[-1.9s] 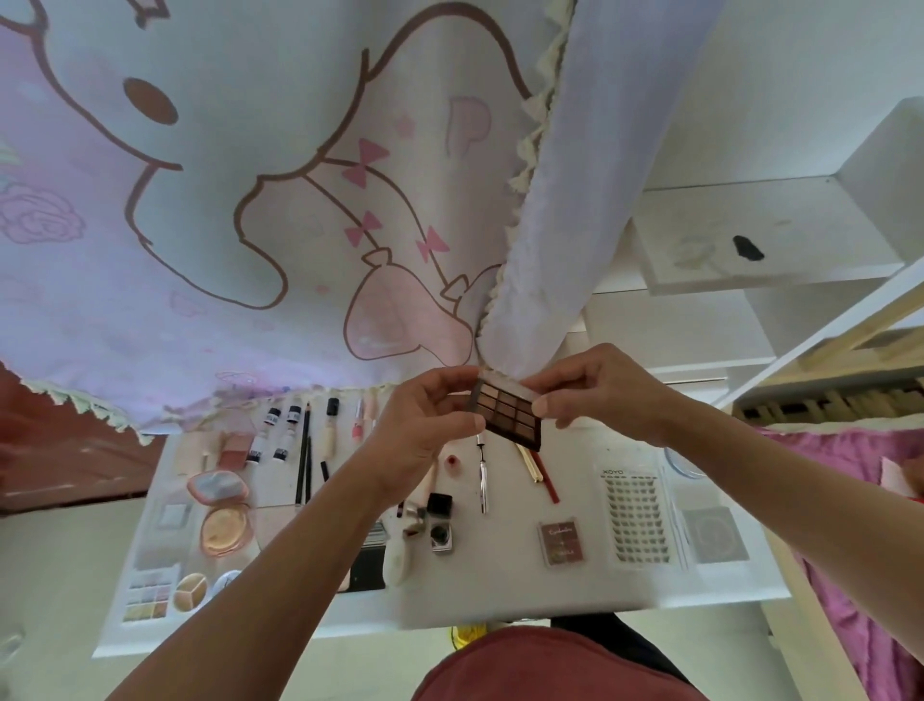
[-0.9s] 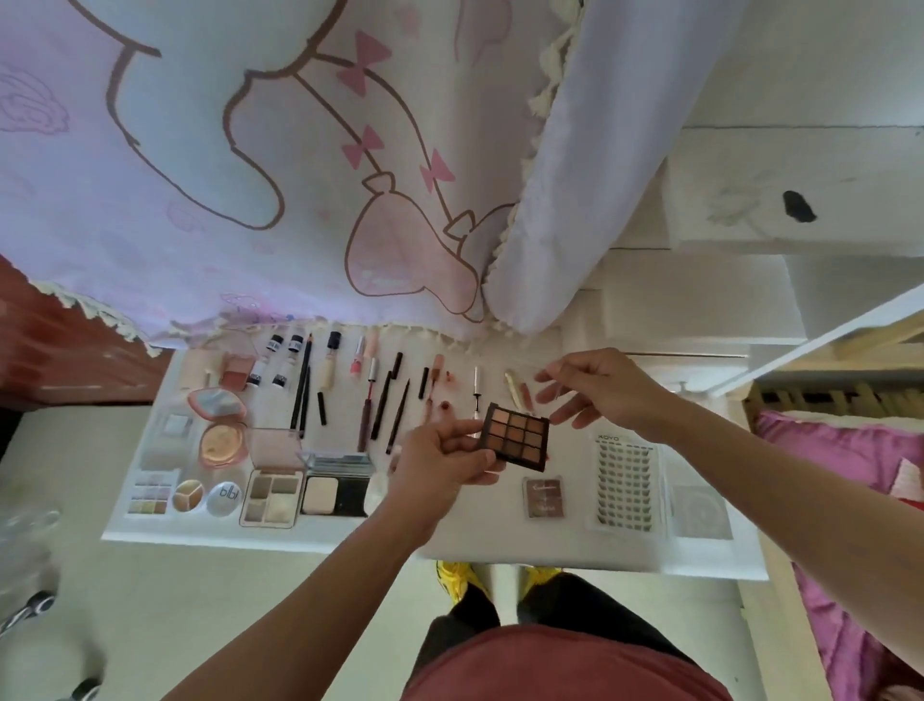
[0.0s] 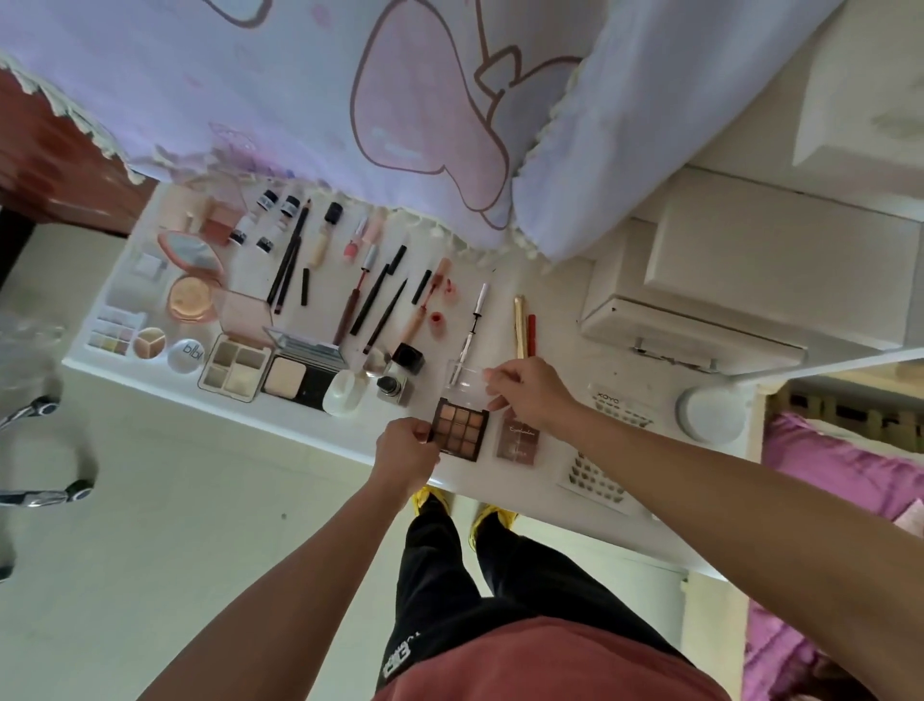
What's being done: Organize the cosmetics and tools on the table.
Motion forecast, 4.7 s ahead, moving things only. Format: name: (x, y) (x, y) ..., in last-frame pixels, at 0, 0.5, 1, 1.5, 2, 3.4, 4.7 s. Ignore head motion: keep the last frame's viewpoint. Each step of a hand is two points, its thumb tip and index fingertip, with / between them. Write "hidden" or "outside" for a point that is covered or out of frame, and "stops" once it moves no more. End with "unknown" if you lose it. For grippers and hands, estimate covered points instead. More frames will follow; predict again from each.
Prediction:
gold mascara tube: (520, 328) (519, 330) (529, 336) (889, 567) hidden hidden hidden
left hand: (429, 455)/(439, 442) (433, 431)/(437, 422) (448, 394)/(456, 380) (516, 336)/(521, 342) (574, 353)/(576, 352) (544, 327)/(552, 323) (548, 298)/(517, 353)
right hand: (485, 371)/(488, 390) (514, 323)/(533, 328) (511, 315)/(517, 335) (578, 336)/(567, 382) (611, 378)/(608, 400) (591, 364)/(604, 389) (615, 338)/(615, 319)

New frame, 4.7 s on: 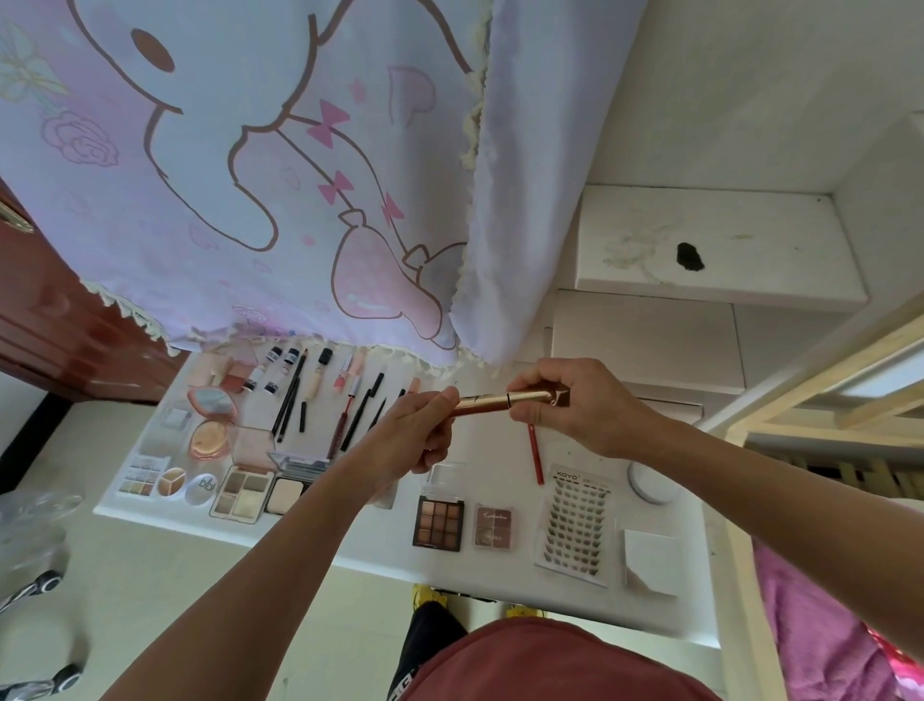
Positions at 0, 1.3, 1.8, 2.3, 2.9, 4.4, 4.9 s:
right hand: (509, 409)/(507, 396) (508, 402)/(503, 397) (504, 396)/(502, 395) (511, 396)/(506, 394) (512, 395)/(509, 390) (530, 398)/(523, 384) (529, 405)/(518, 389)

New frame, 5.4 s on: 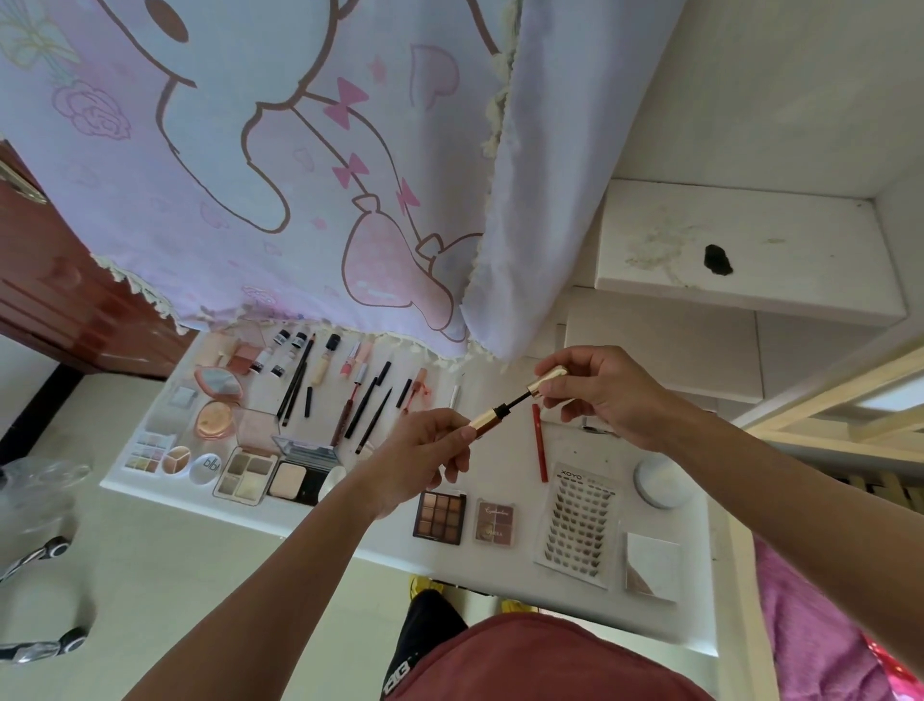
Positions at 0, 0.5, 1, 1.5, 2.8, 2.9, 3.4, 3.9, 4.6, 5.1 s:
gold mascara tube: (497, 415) (505, 435) (474, 409) (491, 444) (491, 453) stops
red eyeliner pen: (540, 444) (540, 444) (540, 444) (540, 444) (535, 436) (535, 433) (509, 449) (512, 438) (494, 434) (484, 417)
red eyeliner cap: hidden hidden hidden hidden hidden hidden hidden hidden (552, 436) (583, 414)
left hand: (471, 434)/(477, 444) (490, 477)/(495, 474) (473, 444)/(470, 433) (481, 472)/(476, 461) (467, 491)/(466, 487) (463, 490)/(463, 485) (463, 431)/(460, 421) (481, 418)/(486, 434) (476, 438)/(481, 439) (469, 440)/(460, 466)
right hand: (542, 392)/(535, 378) (526, 397)/(520, 379) (478, 361)/(471, 342) (500, 403)/(495, 391) (539, 455)/(560, 462) (533, 451)/(555, 461) (531, 473)/(534, 477) (530, 443)/(526, 453) (512, 440)/(507, 425) (542, 424)/(547, 411)

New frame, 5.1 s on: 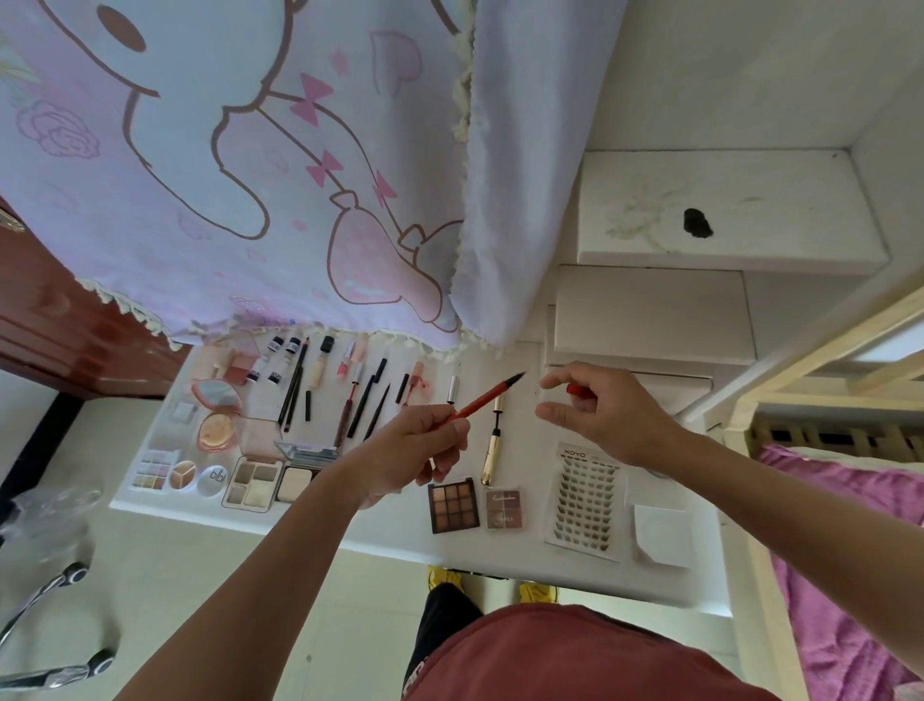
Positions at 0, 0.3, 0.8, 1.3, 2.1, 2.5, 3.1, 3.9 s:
red eyeliner pen: (479, 402) (482, 401) (476, 405) (477, 424) (465, 434) stops
red eyeliner cap: (577, 390) hidden hidden hidden hidden (482, 406) (480, 420) (480, 420)
small pink four-pan palette with clear lid: (504, 509) (504, 509) (504, 509) (504, 509) (504, 509) (504, 509) (504, 509) (511, 476)
left hand: (467, 427)/(461, 452) (477, 425)/(468, 447) (471, 429)/(466, 439) (425, 421)/(422, 424) (405, 441)/(415, 445) (409, 441)/(423, 446) (425, 436)/(434, 435) (436, 476)/(435, 466)
right hand: (538, 404)/(542, 391) (507, 388)/(504, 397) (481, 381)/(487, 390) (470, 402)/(481, 405) (478, 398)/(485, 400) (476, 416)/(484, 410) (516, 462)/(519, 443) (510, 506)/(515, 465)

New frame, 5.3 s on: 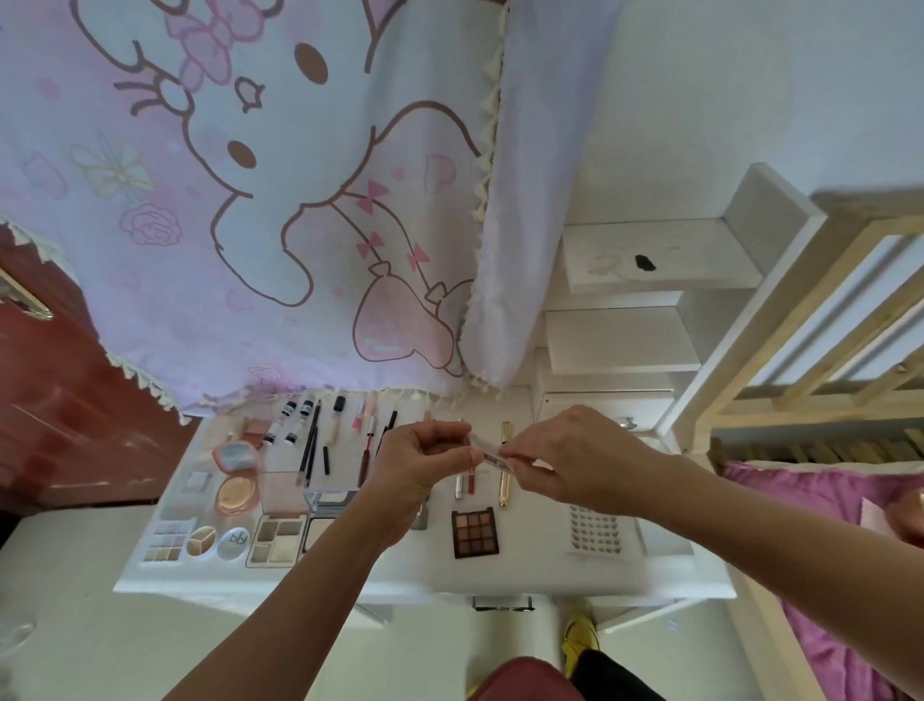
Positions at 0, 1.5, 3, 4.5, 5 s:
small pink four-pan palette with clear lid: (491, 452) (519, 429) (520, 441) (520, 447) (541, 517)
left hand: (480, 459)/(473, 432) (498, 445)/(498, 405) (509, 450)/(503, 424) (499, 468)/(495, 436) (523, 546)/(520, 526)
right hand: (505, 457)/(508, 471) (535, 433)/(530, 415) (533, 440)/(538, 457) (557, 388)/(544, 408) (560, 461)/(553, 473)

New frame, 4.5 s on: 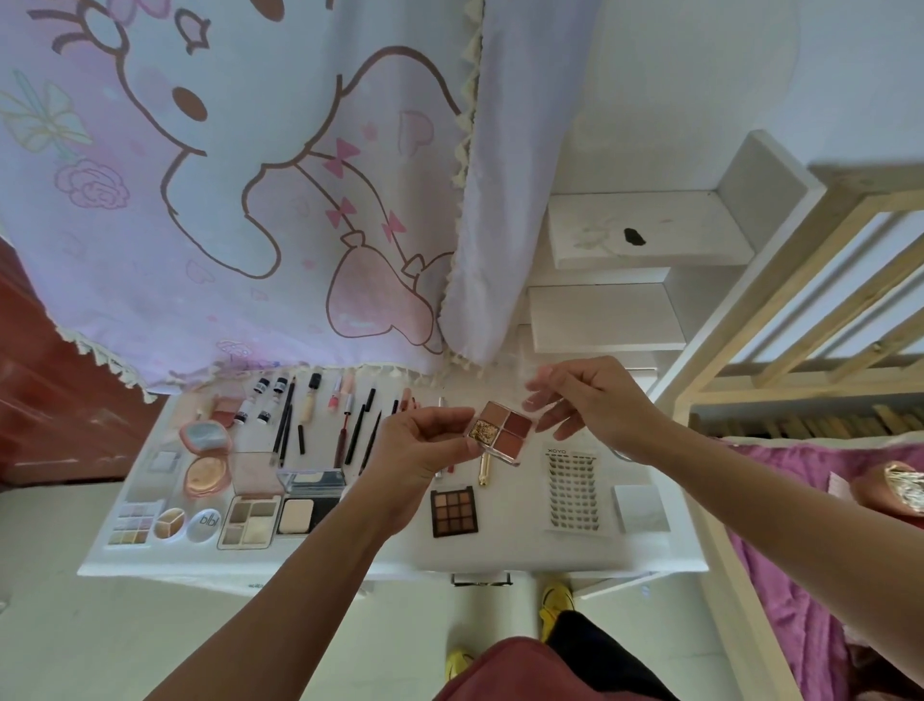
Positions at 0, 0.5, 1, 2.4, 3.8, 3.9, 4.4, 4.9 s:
small pink four-pan palette with clear lid: (500, 431) (520, 499) (515, 518) (512, 510) stops
clear false eyelash tray: (572, 490) (572, 490) (572, 490) (580, 467) (563, 372) (561, 369) (546, 380) (534, 381)
left hand: (476, 453)/(473, 419) (502, 527)/(499, 507) (510, 533)/(494, 521) (558, 503)/(543, 486) (527, 390)/(493, 348) (527, 381)/(493, 342) (514, 376)/(493, 356) (519, 387)/(490, 359)
right hand: (539, 370)/(525, 390) (540, 442)/(533, 454) (523, 467)/(521, 478) (581, 452)/(591, 472) (579, 388)/(570, 391) (576, 385)/(564, 394) (552, 389)/(546, 398) (559, 394)/(549, 393)

